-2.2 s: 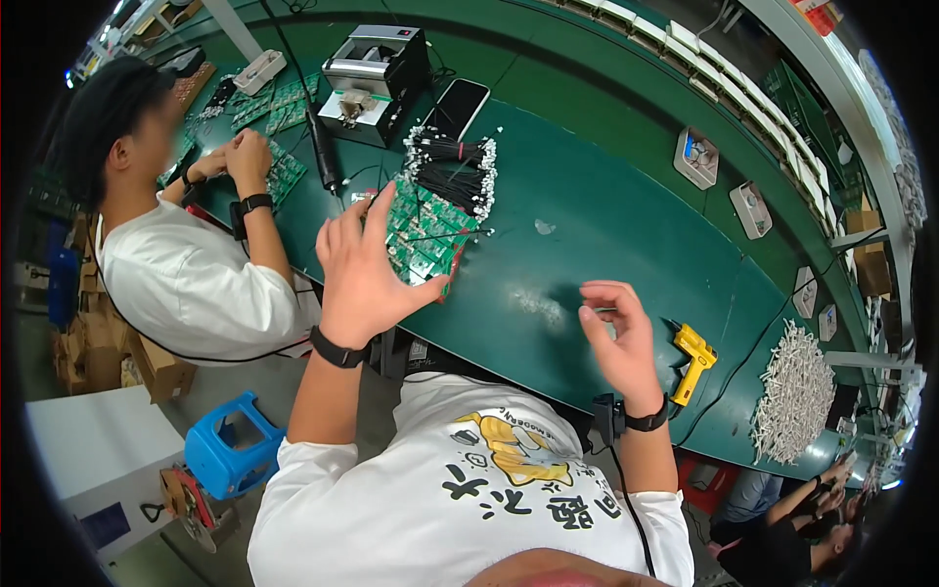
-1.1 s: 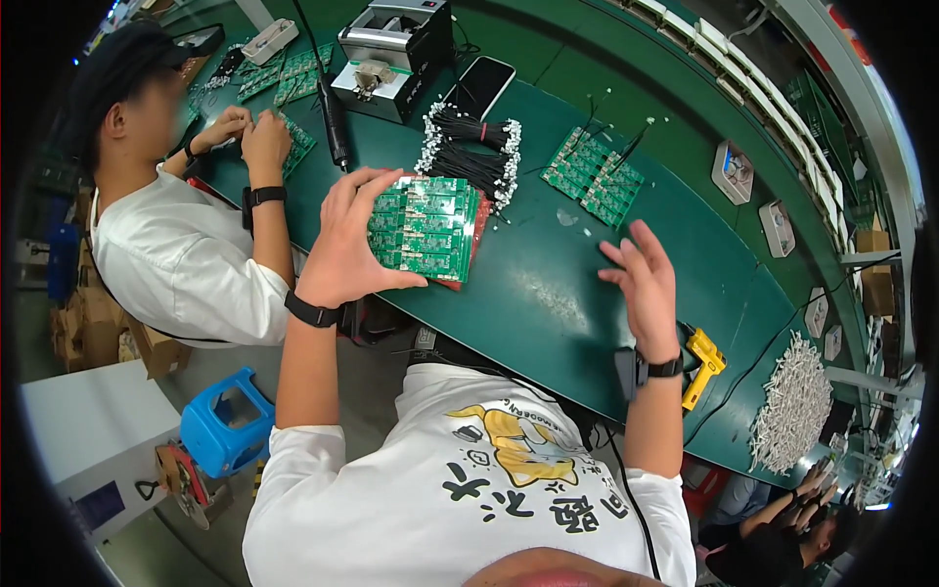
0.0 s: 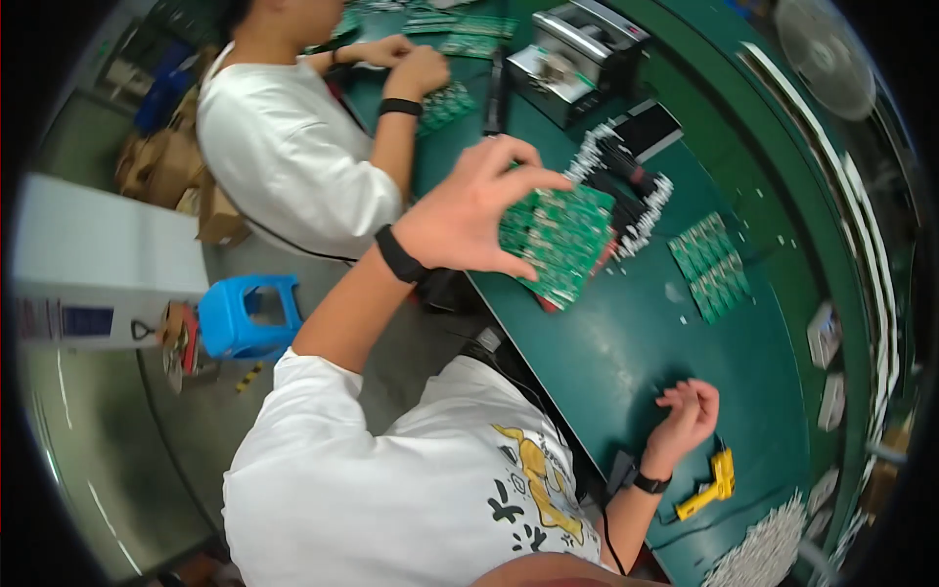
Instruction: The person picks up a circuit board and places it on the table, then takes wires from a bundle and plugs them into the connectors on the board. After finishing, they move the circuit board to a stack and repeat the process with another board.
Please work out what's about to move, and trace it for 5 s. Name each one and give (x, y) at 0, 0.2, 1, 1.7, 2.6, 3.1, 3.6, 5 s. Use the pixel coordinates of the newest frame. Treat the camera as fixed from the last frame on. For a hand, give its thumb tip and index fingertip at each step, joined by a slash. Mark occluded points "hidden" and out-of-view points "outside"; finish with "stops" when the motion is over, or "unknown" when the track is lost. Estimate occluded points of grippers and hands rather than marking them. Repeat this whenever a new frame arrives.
green circuit board panel: (555, 238) (537, 238) (630, 375) (623, 369) (623, 369) (625, 368) (599, 344) (599, 344)
bunch of black wires with white plugs: hidden hidden hidden hidden (625, 169) (582, 287) (580, 313) hidden
left hand: (528, 264)/(562, 185) (520, 256)/(546, 176) (615, 201)/(623, 186) (588, 193)/(596, 186) (616, 169)/(613, 162) (592, 304)/(593, 306) (583, 315)/(588, 338) (563, 350)/(559, 346)
right hand: (690, 385)/(687, 380) (692, 381)/(688, 377) (661, 400)/(654, 392) (649, 394)/(641, 385) (654, 389)/(643, 380) (661, 396)/(667, 379) (641, 356)/(651, 333) (608, 299)/(611, 291)

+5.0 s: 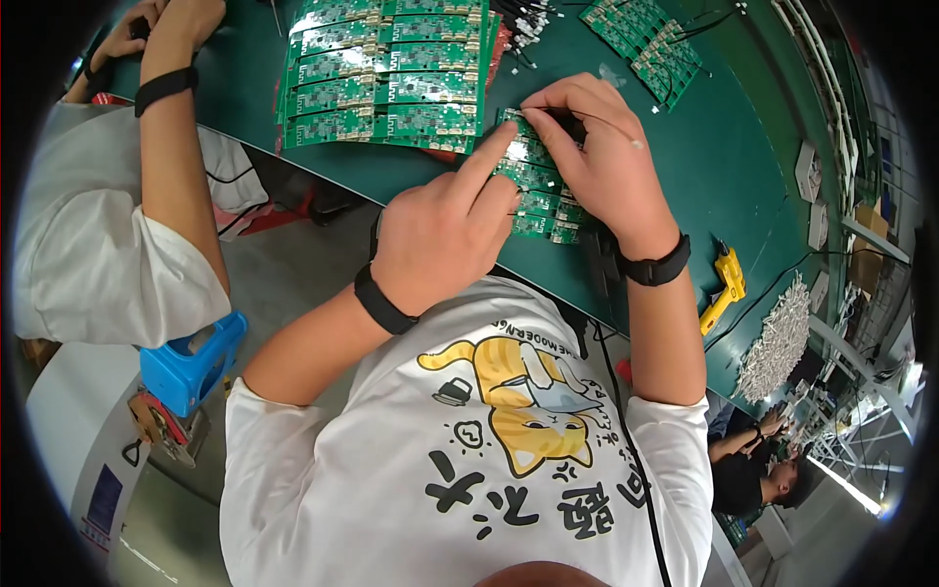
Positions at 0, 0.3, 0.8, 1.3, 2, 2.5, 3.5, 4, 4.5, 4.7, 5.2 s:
bunch of black wires with white plugs: hidden hidden hidden hidden (491, 228) (463, 239) (506, 231) (512, 232) (510, 230) hidden hidden
black wire with white plugs: (584, 116) (566, 103) (558, 111) (527, 121) (543, 116) stops
black wire with white plugs: hidden hidden hidden hidden hidden (514, 183) (542, 121) (559, 116) (546, 120) (560, 120) (562, 100)
left hand: (498, 205)/(492, 203) (501, 202)/(491, 202) (503, 206)/(494, 201) (503, 208)/(494, 203) (510, 235)/(501, 238) (483, 229)/(473, 222) (505, 210)/(515, 175) (507, 212)/(517, 179) (506, 211)/(517, 178) (510, 220)/(522, 185) (517, 231)/(530, 186)
right hand: (534, 117)/(534, 105) (530, 112)/(531, 103) (532, 120)/(538, 109) (528, 124)/(537, 115) (540, 217)/(538, 199) (549, 149)/(555, 134) (527, 136)/(533, 125) (531, 130)/(534, 121) (530, 142)/(533, 133) (533, 145)/(537, 136) (536, 140)/(542, 130)

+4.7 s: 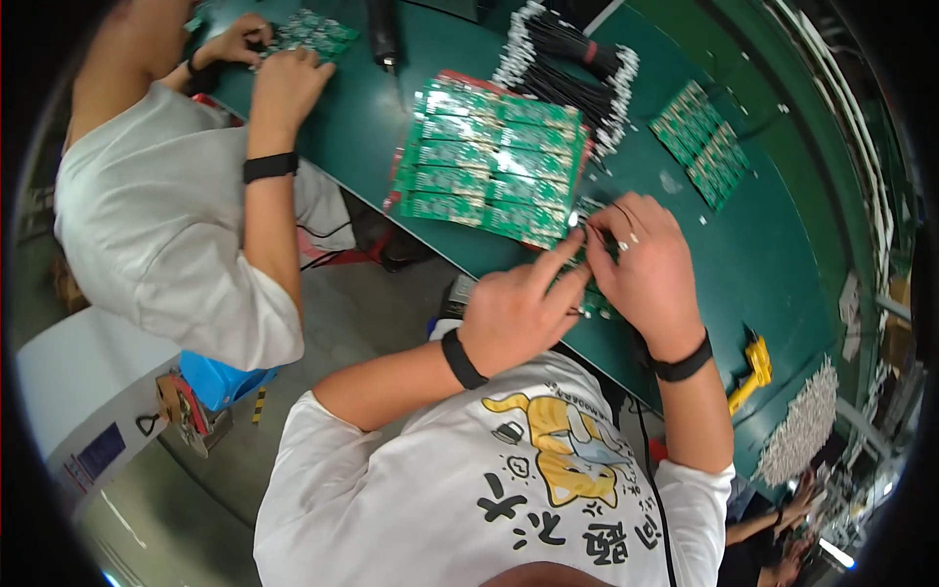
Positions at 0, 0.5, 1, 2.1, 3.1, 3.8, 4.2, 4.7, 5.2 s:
black wire with white plugs: (619, 214) (622, 195) (611, 202) hidden hidden hidden hidden hidden hidden
left hand: (566, 298)/(581, 268) (571, 308)/(588, 269) (569, 301)/(586, 263) (601, 312)/(595, 314) (592, 294)/(587, 287) (599, 295)/(591, 286) (600, 296)/(593, 286) (601, 325)/(589, 329) (586, 332)/(569, 358)
right hand: (595, 235)/(599, 227) (597, 229)/(603, 221) (594, 228)/(605, 219) (622, 323)/(634, 301) (629, 235)/(637, 228) (630, 236)/(636, 227) (634, 240)/(637, 231) (613, 333)/(621, 316) (617, 307)/(621, 299)

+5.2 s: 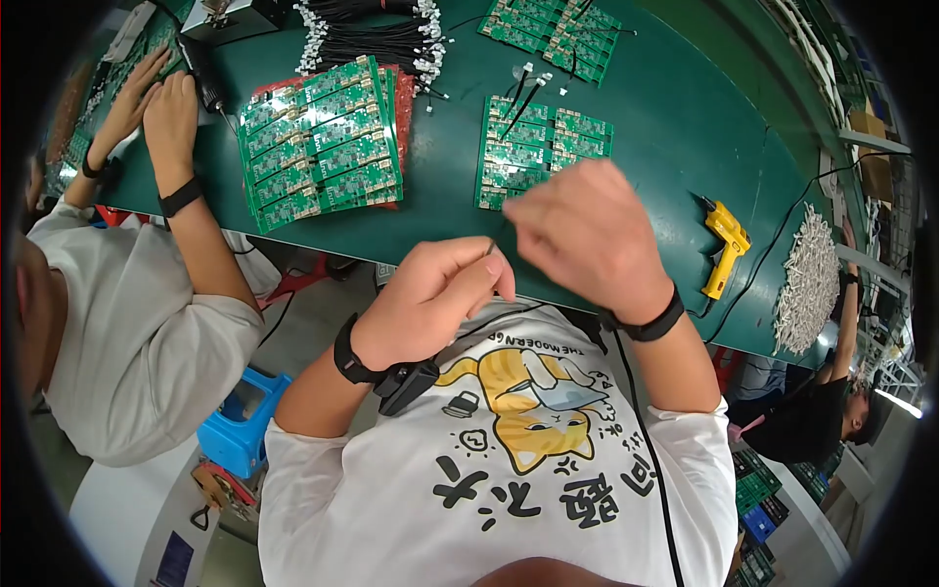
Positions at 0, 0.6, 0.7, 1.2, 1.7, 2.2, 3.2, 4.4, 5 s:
left hand: (495, 266)/(492, 299) (485, 224)/(490, 206) (486, 225)/(491, 206) (486, 227)/(493, 207) (490, 227)/(493, 207) (491, 228)/(493, 209) (387, 41)/(384, 21) (333, 18)/(324, 11) (479, 282)/(471, 270)
right hand: (522, 227)/(514, 217) (511, 167)/(506, 157) (512, 167)/(509, 157) (514, 169)/(518, 158) (516, 170)/(518, 157) (519, 173)/(524, 165) (549, 212)/(569, 156) (550, 229)/(572, 154) (550, 271)/(555, 249)

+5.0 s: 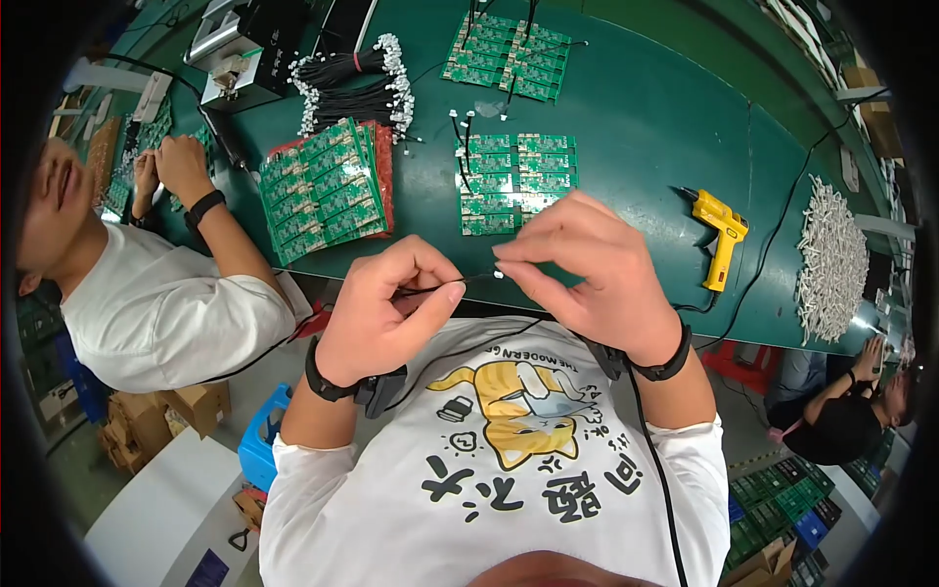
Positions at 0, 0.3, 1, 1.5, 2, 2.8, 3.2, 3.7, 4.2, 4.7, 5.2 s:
black wire with white plugs: (458, 280) (474, 245) (502, 185) (496, 193) (490, 186) (472, 185) stops
black wire with white plugs: (411, 292) (378, 234) hidden hidden hidden (499, 251) (554, 91) (548, 104) (544, 112) (537, 101) (537, 101)
left hand: (453, 291)/(445, 281) (400, 260)/(395, 256) (471, 260)/(465, 262) (471, 259)/(464, 265) (473, 260)/(466, 262) (491, 280)/(479, 264) (496, 256)/(496, 220) (495, 254)/(501, 214) (499, 254)/(507, 208) (469, 227)/(466, 196) (369, 101)/(346, 103)
right hand: (513, 274)/(506, 252) (518, 255)/(520, 247) (490, 218)/(487, 206) (492, 220)/(489, 211) (493, 218)/(496, 208) (545, 212)/(542, 203) (543, 135)/(548, 130) (542, 138)/(549, 135) (545, 138)/(550, 135) (539, 145)/(545, 136) (535, 154)/(535, 137)

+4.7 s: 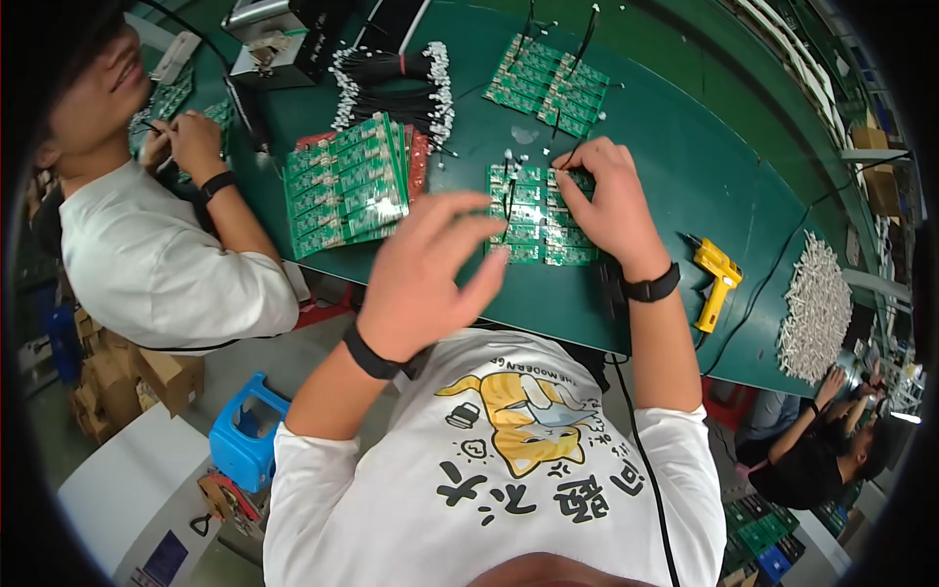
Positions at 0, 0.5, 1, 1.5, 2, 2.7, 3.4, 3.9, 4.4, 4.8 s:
bunch of black wires with white plugs: hidden hidden hidden (404, 95) (375, 8) (531, 271) (520, 280) (467, 263) (489, 266) (492, 261)
black wire with white plugs: hidden hidden hidden hidden hidden hidden hidden (559, 193) (572, 161) (578, 138)
left hand: (496, 248)/(497, 218) (415, 107)/(389, 103) (406, 102)/(396, 89) (386, 105)/(381, 94) (377, 24)/(367, 20) (520, 286)/(516, 278) (519, 285)/(510, 285) (471, 263)/(457, 264) (485, 268)/(473, 265) (485, 266)/(476, 259)

